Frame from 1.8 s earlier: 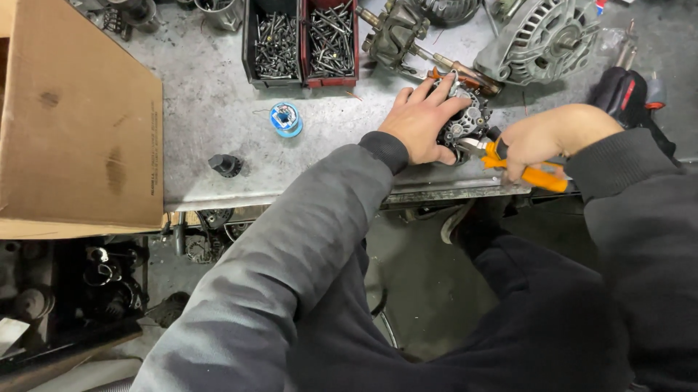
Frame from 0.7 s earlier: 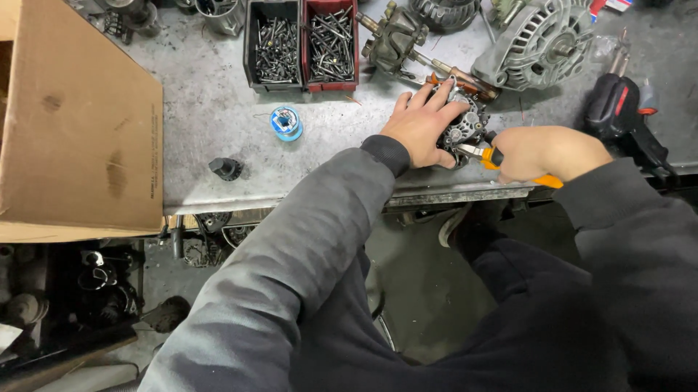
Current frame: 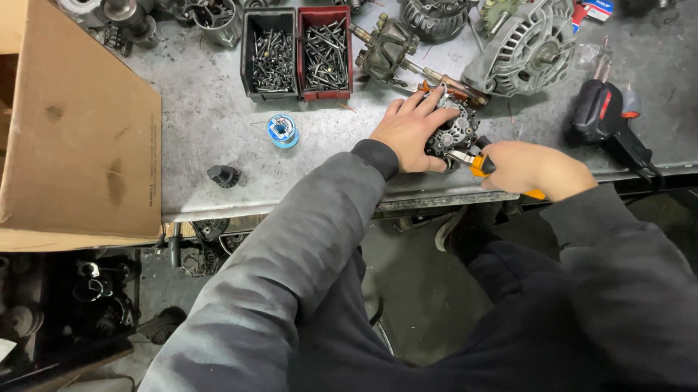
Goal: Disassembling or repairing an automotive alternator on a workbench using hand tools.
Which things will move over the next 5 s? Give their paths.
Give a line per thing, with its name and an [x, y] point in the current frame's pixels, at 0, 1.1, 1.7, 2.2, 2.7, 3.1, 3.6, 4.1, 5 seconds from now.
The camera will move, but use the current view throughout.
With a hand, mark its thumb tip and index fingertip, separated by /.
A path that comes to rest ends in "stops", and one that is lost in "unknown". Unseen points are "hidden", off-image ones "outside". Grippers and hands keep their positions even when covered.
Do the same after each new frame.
orange-handled cutting pliers: [486, 167] [491, 162] [482, 158] [481, 159] [504, 148] [515, 148] [504, 148] [490, 183] [489, 163]
left hand: [437, 170]/[455, 111] [438, 168]/[457, 111] [443, 164]/[457, 110] [441, 165]/[458, 110] [433, 173]/[462, 110] [406, 154]/[451, 118] [458, 159]/[454, 103] [445, 155]/[453, 117] [435, 170]/[454, 115]
right hand: [488, 188]/[490, 171] [504, 177]/[499, 156] [500, 165]/[495, 146] [495, 162]/[499, 153] [503, 160]/[513, 146] [514, 158]/[528, 139] [502, 166]/[515, 139] [475, 194]/[477, 198] [495, 183]/[499, 176]

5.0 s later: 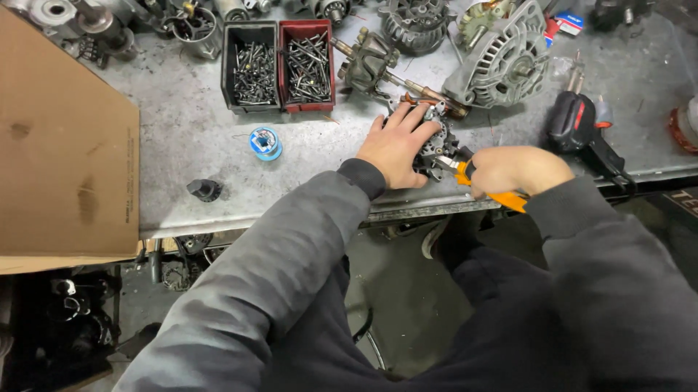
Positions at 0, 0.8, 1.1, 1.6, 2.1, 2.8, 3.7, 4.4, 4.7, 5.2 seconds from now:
orange-handled cutting pliers: [470, 173] [462, 171] [476, 176] [478, 170] [477, 169] [471, 162] [465, 175] [475, 183] [463, 188] [467, 182]
left hand: [418, 181]/[434, 127] [415, 182]/[432, 127] [427, 178]/[433, 128] [433, 170]/[435, 128] [426, 173]/[436, 136] [426, 173]/[449, 124] [429, 174]/[448, 122] [424, 162]/[435, 137] [433, 159]/[433, 149] [432, 161]/[435, 147]
right hand: [477, 193]/[481, 186] [476, 187]/[480, 183] [480, 198]/[489, 186] [470, 186]/[478, 170] [490, 179]/[470, 150] [487, 173]/[463, 142] [477, 184]/[473, 161] [483, 192]/[486, 167] [477, 198]/[477, 174] [480, 189]/[476, 174]

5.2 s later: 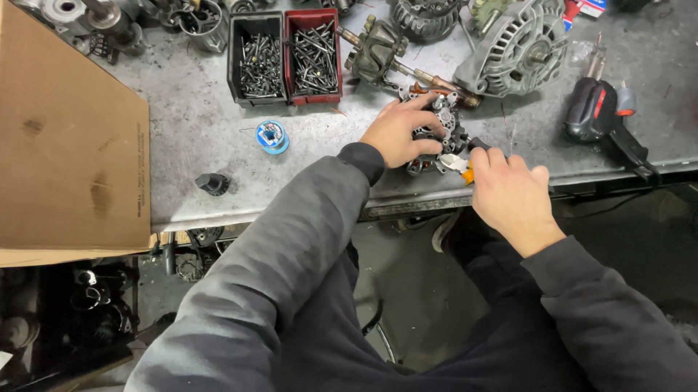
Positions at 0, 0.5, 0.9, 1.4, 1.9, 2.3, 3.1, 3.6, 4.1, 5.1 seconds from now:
orange-handled cutting pliers: [471, 173] [468, 178] [466, 176] [480, 168] [467, 165] [468, 161] [492, 154] [466, 153] [463, 153] [458, 154]
alternator rear housing with rectifier and stator: [433, 132] [430, 135] [429, 132] [429, 131] [427, 134] [428, 134] [420, 129] stops
left hand: [436, 151]/[439, 137] [432, 152]/[438, 143] [435, 155]/[440, 149] [426, 177]/[444, 104] [414, 181]/[441, 113] [413, 182]/[442, 114] [404, 172]/[433, 116] [414, 158]/[436, 120] [419, 156]/[436, 123] [422, 159]/[432, 109]
right hand: [485, 179]/[481, 164] [481, 181]/[480, 164] [479, 187]/[479, 167] [492, 187]/[491, 161] [484, 174]/[476, 151] [484, 169]/[478, 151] [488, 162]/[502, 145] [472, 167]/[469, 136] [472, 168]/[466, 136] [469, 172]/[463, 141]

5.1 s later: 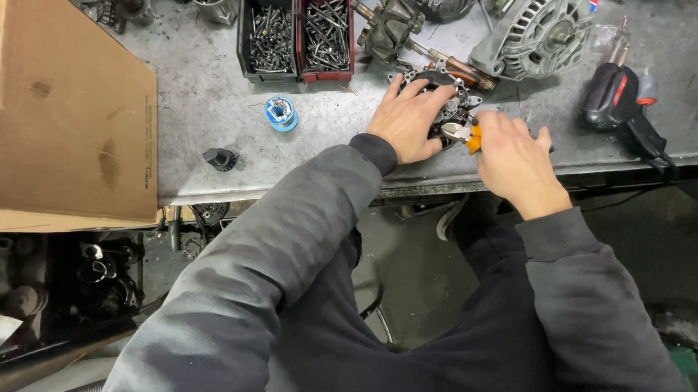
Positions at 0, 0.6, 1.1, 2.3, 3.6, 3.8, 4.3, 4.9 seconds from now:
orange-handled cutting pliers: [476, 138] [470, 138] [471, 138] [471, 134] [286, 165] [430, 148] [507, 153] [493, 159]
alternator rear housing with rectifier and stator: [438, 110] [436, 109] [436, 110] [437, 112] [233, 176] [374, 139] [443, 114] [428, 113]
left hand: [438, 142]/[452, 90] [436, 142]/[449, 96] [436, 143]/[450, 97] [437, 143]/[450, 93] [248, 217]/[233, 177] [383, 183]/[381, 139] [450, 160]/[445, 97] [428, 147]/[436, 99]
right hand: [486, 157]/[481, 125] [480, 155]/[476, 121] [479, 153]/[476, 119] [480, 137]/[483, 124] [294, 181]/[291, 166] [421, 157]/[427, 141] [489, 162]/[507, 143] [473, 166]/[489, 148]

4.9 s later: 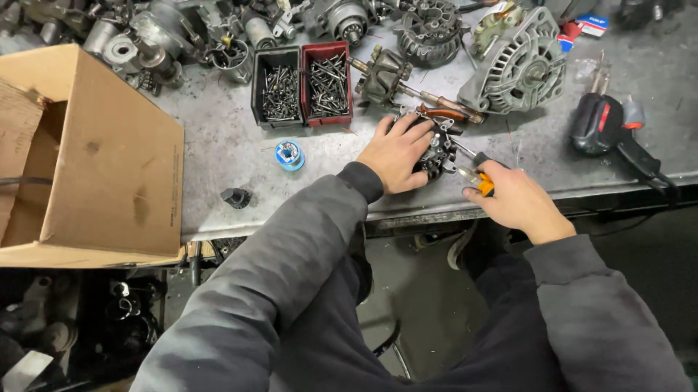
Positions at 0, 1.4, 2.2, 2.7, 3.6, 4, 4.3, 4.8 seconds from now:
orange-handled cutting pliers: [485, 185] [479, 179] [469, 171] [467, 170] [468, 163] [469, 170] [471, 169] [475, 165]
right hand: [467, 192]/[481, 175] [481, 195]/[482, 166] [483, 182]/[468, 153] [483, 174]/[467, 153] [479, 173]/[483, 160] [479, 184]/[486, 172] [469, 183]/[483, 173] [461, 182]/[481, 172]

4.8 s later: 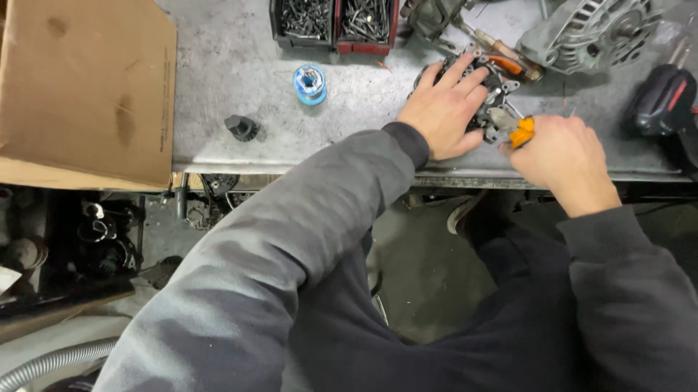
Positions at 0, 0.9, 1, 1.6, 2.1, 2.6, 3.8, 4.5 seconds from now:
orange-handled cutting pliers: [523, 132] [529, 146] [523, 148] [511, 147] [509, 148] stops
left hand: [476, 138]/[477, 94] [478, 123]/[474, 101] [480, 119]/[477, 95] [478, 117]/[475, 97] [479, 111]/[474, 94] [484, 114]/[466, 93] [462, 116]/[465, 91] [451, 134]/[473, 88]
right hand: [503, 150]/[527, 141] [513, 164]/[528, 152] [518, 168]/[532, 153] [512, 172]/[534, 153] [512, 171]/[531, 153] stops

